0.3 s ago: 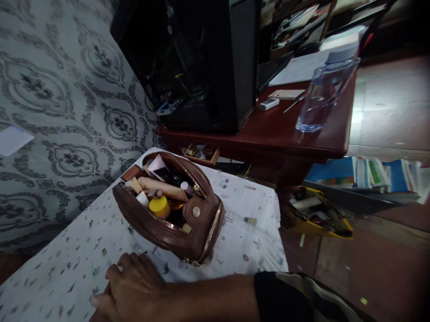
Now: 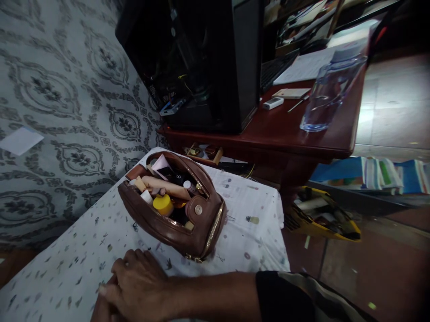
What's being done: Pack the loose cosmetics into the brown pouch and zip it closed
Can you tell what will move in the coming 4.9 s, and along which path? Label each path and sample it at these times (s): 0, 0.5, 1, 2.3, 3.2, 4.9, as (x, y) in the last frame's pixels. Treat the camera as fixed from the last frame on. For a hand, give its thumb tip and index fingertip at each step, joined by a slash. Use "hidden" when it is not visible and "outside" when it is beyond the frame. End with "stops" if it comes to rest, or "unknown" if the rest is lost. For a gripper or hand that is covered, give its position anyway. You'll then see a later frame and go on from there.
gold-edged makeup compact: hidden (100, 284) (85, 266) (84, 267) (176, 192) (170, 209)
right hand: (93, 295)/(114, 276) (95, 303)/(103, 285) (91, 284)/(83, 271) (76, 303)/(69, 284) (178, 194)/(190, 199) (171, 213)/(156, 208)

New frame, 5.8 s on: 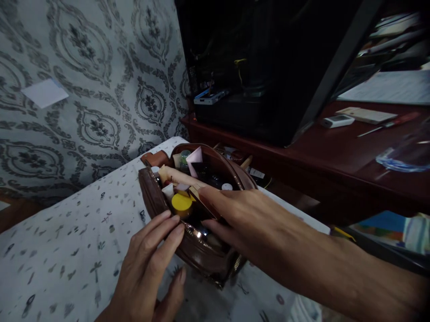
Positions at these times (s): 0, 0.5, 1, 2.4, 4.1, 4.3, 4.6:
left hand: (173, 256)/(186, 227) (176, 256)/(188, 224) (174, 257)/(191, 225) outside (21, 298)/(15, 280) (35, 294)/(42, 269) (22, 292)/(25, 278)
right hand: (207, 218)/(171, 173) (212, 225)/(191, 193) (241, 234)/(233, 228) (86, 285)/(109, 287) unknown

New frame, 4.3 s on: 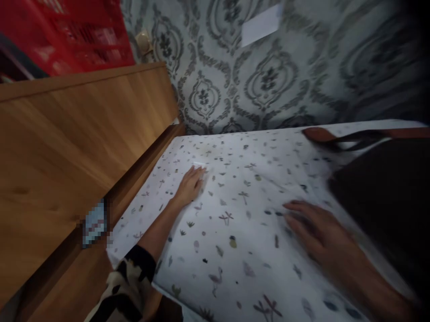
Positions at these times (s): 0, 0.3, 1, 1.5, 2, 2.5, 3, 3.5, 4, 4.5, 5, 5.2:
pink and white cosmetic tube with pink cap: (200, 168) (196, 173) (219, 176) (222, 181) (230, 181) (251, 191) (291, 202) (288, 207) (285, 205) (293, 212) (298, 213) (295, 208)
left hand: (200, 180)/(204, 169) (195, 174)/(193, 168) (214, 183)/(211, 170) (220, 193)/(218, 177) (226, 189)/(222, 177) (248, 201)/(245, 184) (269, 215)/(275, 194) (274, 203)/(282, 190) (273, 208)/(273, 192) (290, 217)/(288, 203) (300, 220)/(296, 206) (297, 215)/(292, 202)
right hand: (289, 216)/(282, 208) (293, 215)/(284, 207) (295, 217)/(284, 207) (294, 217)/(286, 207) (290, 217)/(284, 209) (290, 217)/(283, 213) (282, 220)/(288, 207) (298, 226)/(294, 199) (297, 209)/(293, 199) (312, 205)/(303, 206) (311, 202)/(312, 210) (314, 206)/(307, 197)

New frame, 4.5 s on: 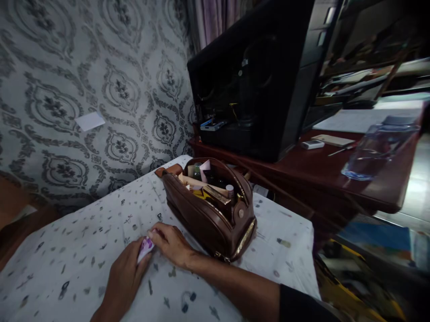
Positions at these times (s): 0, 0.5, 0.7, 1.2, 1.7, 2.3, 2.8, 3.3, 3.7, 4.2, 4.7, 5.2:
left hand: (146, 253)/(146, 240) (148, 252)/(147, 240) (145, 250)/(144, 239) (145, 250)/(143, 237) (145, 249)/(142, 237) (145, 249)/(142, 237) (147, 250)/(144, 238) (148, 252)/(144, 239) (145, 250)/(141, 238) (146, 250)/(142, 239) (143, 250)/(145, 241) (142, 242)/(145, 255)
right hand: (147, 236)/(147, 239) (144, 235)/(153, 237) (147, 237)/(146, 231) (148, 233)/(148, 226) (152, 234)/(146, 216) (149, 236)/(143, 224) (151, 223)/(155, 237) (147, 228)/(157, 238) (144, 232)/(151, 236) (144, 230)/(151, 236) (139, 241)/(143, 237) (141, 244)/(142, 228)

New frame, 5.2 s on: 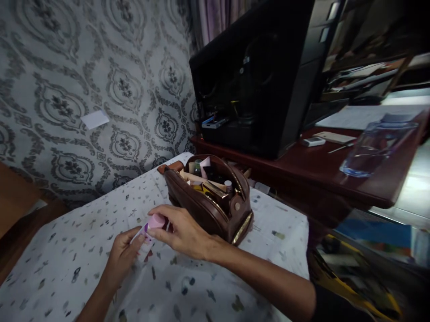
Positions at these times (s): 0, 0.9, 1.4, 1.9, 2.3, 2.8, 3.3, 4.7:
pink and white cosmetic tube with pink cap: (148, 229) (237, 178) (237, 179) (224, 190) (222, 196) (220, 182) (201, 190) (210, 186)
left hand: (147, 231)/(149, 243) (200, 218)/(214, 197) (187, 223)/(207, 203) (185, 223)/(207, 203) (189, 220)/(209, 198) (194, 220)/(209, 198) (196, 222)/(207, 200) (192, 208)/(188, 184)
right hand: (147, 231)/(147, 218) (240, 179)/(239, 168) (235, 185)/(232, 172) (223, 191)/(221, 189) (223, 196)/(223, 203) (216, 185)/(210, 178) (207, 190)/(204, 191) (222, 185)/(223, 189)

